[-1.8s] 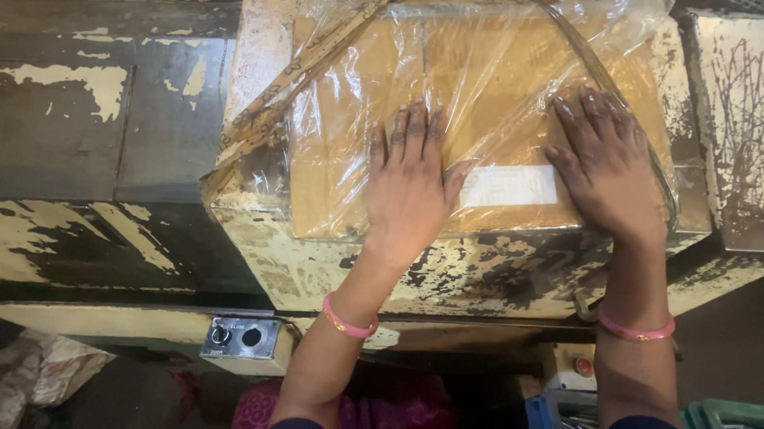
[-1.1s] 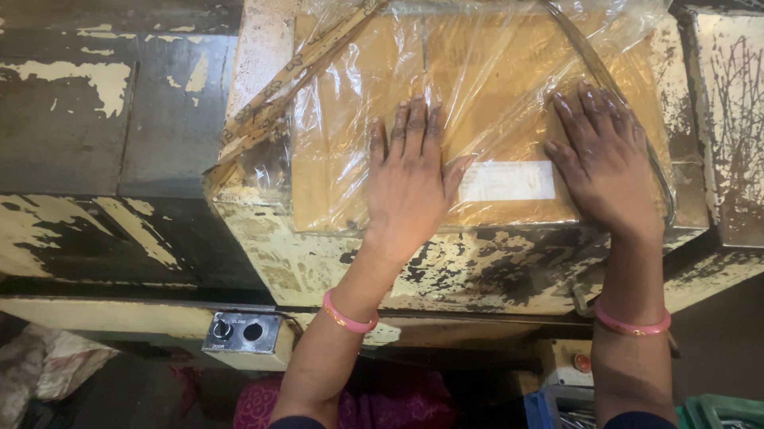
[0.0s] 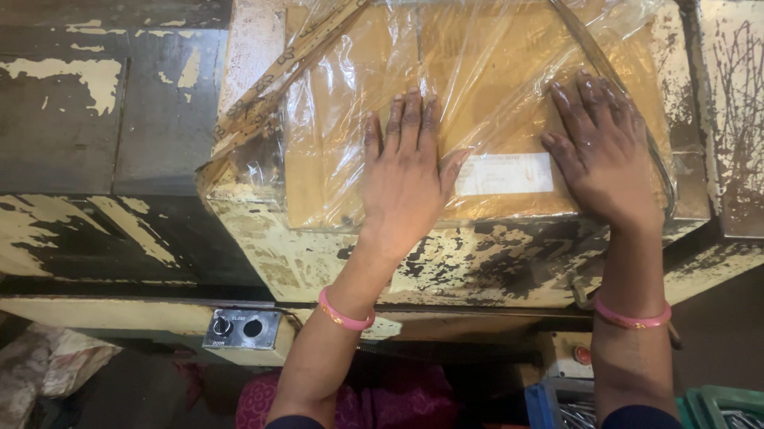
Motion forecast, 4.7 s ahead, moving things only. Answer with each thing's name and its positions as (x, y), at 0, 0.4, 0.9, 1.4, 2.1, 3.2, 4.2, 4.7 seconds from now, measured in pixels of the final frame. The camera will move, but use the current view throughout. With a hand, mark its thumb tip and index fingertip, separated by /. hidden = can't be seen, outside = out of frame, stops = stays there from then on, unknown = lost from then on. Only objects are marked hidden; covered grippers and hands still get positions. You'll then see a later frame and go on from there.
left hand: (462, 153)/(429, 99) (462, 154)/(429, 100) (461, 153)/(429, 99) (460, 154)/(427, 100) (459, 154)/(427, 101) (458, 152)/(427, 98) (375, 189)/(361, 177) (425, 240)/(407, 214)

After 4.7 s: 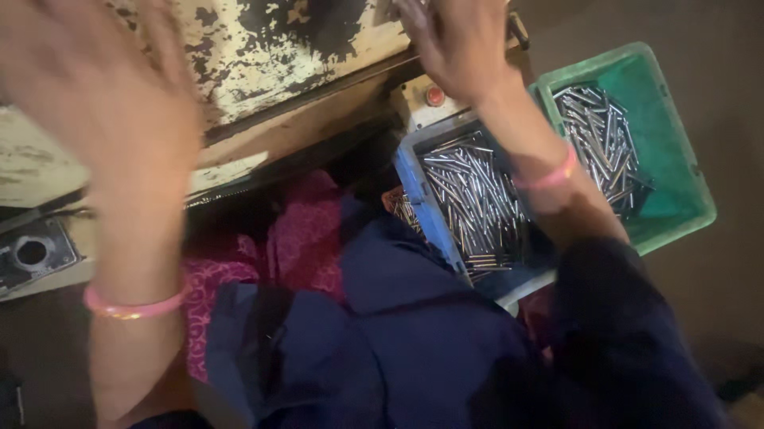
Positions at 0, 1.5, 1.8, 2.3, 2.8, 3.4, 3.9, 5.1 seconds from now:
sliding machine door topped with plastic-wrapped cardboard: (239, 42) outside outside outside outside outside stops
steel pin: hidden (492, 100) (448, 53) hidden hidden outside hidden hidden
black selector knob: (43, 255) (43, 255) (43, 255) (43, 255) (43, 255) (43, 255) (43, 255) (133, 266)
left hand: (146, 35)/outside outside/(405, 9) (282, 65)/(289, 83) (263, 99)/(262, 99) (275, 118)/(264, 107) (272, 135)/(268, 128) (229, 151)/(196, 150) (151, 267)/(143, 267)

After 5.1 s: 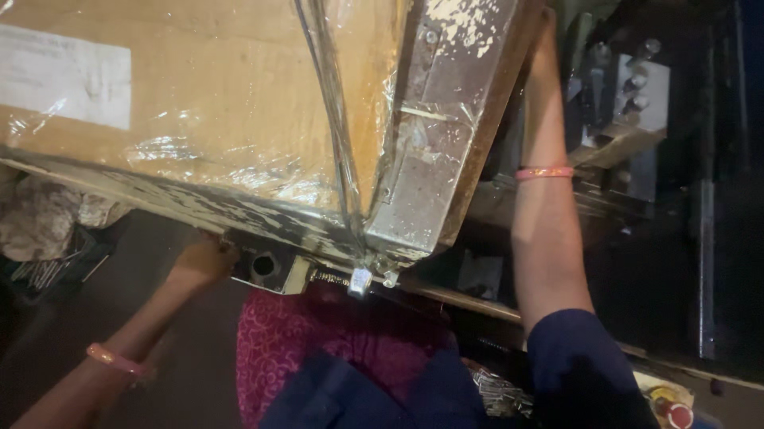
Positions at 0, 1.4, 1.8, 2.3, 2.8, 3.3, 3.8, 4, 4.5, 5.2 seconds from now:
sliding machine door topped with plastic-wrapped cardboard: (107, 107) (122, 48) (199, 90) (278, 173) (249, 148) stops
steel pin: hidden (563, 215) (631, 307) (630, 345) outside hidden hidden hidden hidden hidden
black selector knob: (227, 249) (149, 221) stops
left hand: (235, 258)/(232, 251) (424, 284)/(373, 229) (479, 321)/(447, 247) (507, 357)/(532, 282) outside/(547, 403) (491, 422)/(509, 410) (458, 380)/(476, 370) (459, 381)/(475, 372) (459, 383)/(476, 375) (437, 322)/(449, 320)
right hand: (549, 9)/(522, 11) (567, 211)/(561, 185) (614, 314)/(613, 271) (607, 348)/(612, 317) outside outside (503, 410)/(508, 397) (509, 404)/(518, 389) (496, 390)/(509, 389) (543, 360)/(534, 332)

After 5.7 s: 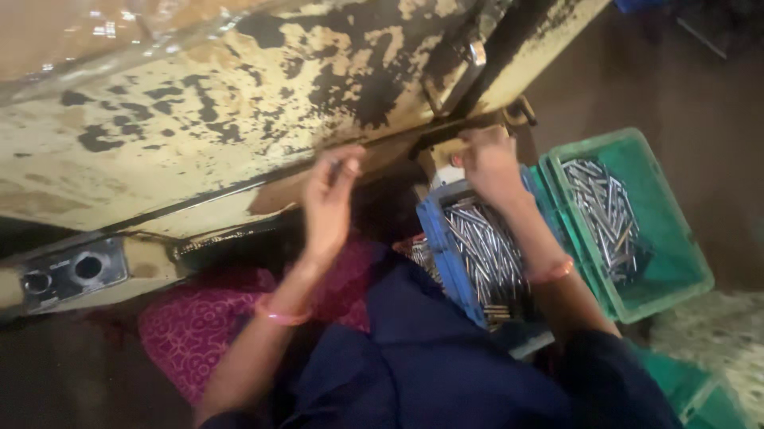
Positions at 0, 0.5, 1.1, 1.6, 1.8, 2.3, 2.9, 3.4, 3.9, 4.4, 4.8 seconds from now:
steel pin: (335, 172) (259, 107) outside outside outside outside outside outside outside outside outside
left hand: (351, 164)/(356, 154) outside outside outside outside outside outside outside outside outside outside
right hand: (463, 150)/(460, 132) outside outside outside outside outside outside outside outside stops

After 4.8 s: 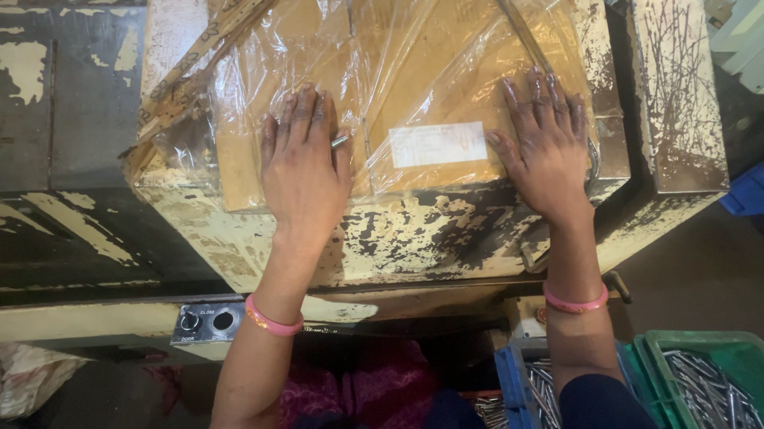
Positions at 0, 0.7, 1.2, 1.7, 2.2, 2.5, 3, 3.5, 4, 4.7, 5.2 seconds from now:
sliding machine door topped with plastic-wrapped cardboard: (395, 155) (395, 155) (395, 155) (395, 155) (395, 155) (395, 155) (395, 155) (395, 155) (395, 155) (373, 176) (342, 166)
steel pin: (339, 141) (337, 141) (334, 142) (310, 143) (308, 142) (311, 145) (311, 158) (439, 263) (532, 252) (558, 269) (586, 257)
left hand: (341, 137)/(322, 93) (341, 136)/(321, 96) (338, 134)/(318, 94) (303, 153)/(298, 109) (308, 152)/(297, 111) (308, 144)/(300, 105) (311, 155)/(307, 121) (459, 263)/(474, 230) (511, 244)/(520, 231) (569, 240)/(563, 243) (494, 247)/(494, 237)
right hand: (490, 131)/(509, 80) (489, 132)/(504, 81) (490, 132)/(505, 81) (480, 127)/(501, 95) (483, 128)/(499, 91) (481, 134)/(498, 90) (474, 141)/(492, 96) (445, 294)/(431, 275) (530, 264)/(527, 251) (560, 280)/(562, 270) (597, 261)/(592, 255)

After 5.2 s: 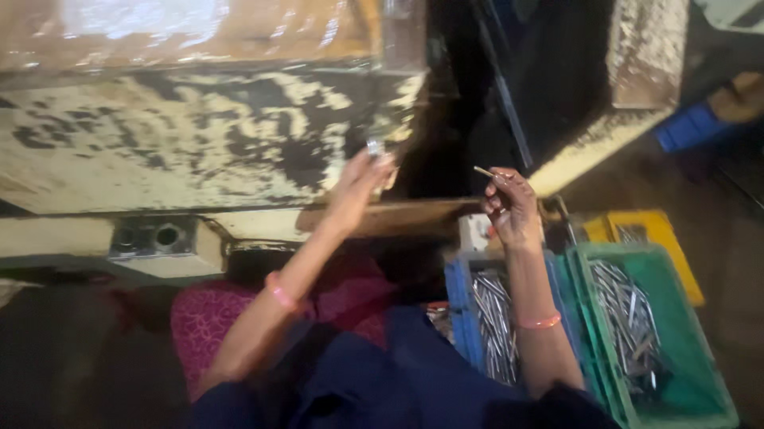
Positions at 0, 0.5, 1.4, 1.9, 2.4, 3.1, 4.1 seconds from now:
sliding machine door topped with plastic-wrapped cardboard: (131, 54) (6, 65) (10, 80) stops
steel pin: (491, 174) (429, 102) outside hidden hidden hidden hidden
black selector knob: (129, 237) (129, 237) (129, 237) (129, 237) (129, 237) (190, 277) (221, 251)
left hand: (383, 163)/(389, 153) (318, 179)/(334, 195) (333, 200)/(344, 208) (333, 200)/(345, 210) (372, 189)/(368, 184) (196, 286)/(194, 286) (219, 248)/(201, 258)
right hand: (500, 177)/(496, 171) (432, 102)/(425, 97) outside outside (366, 6)/(359, 11) outside outside/(362, 4)

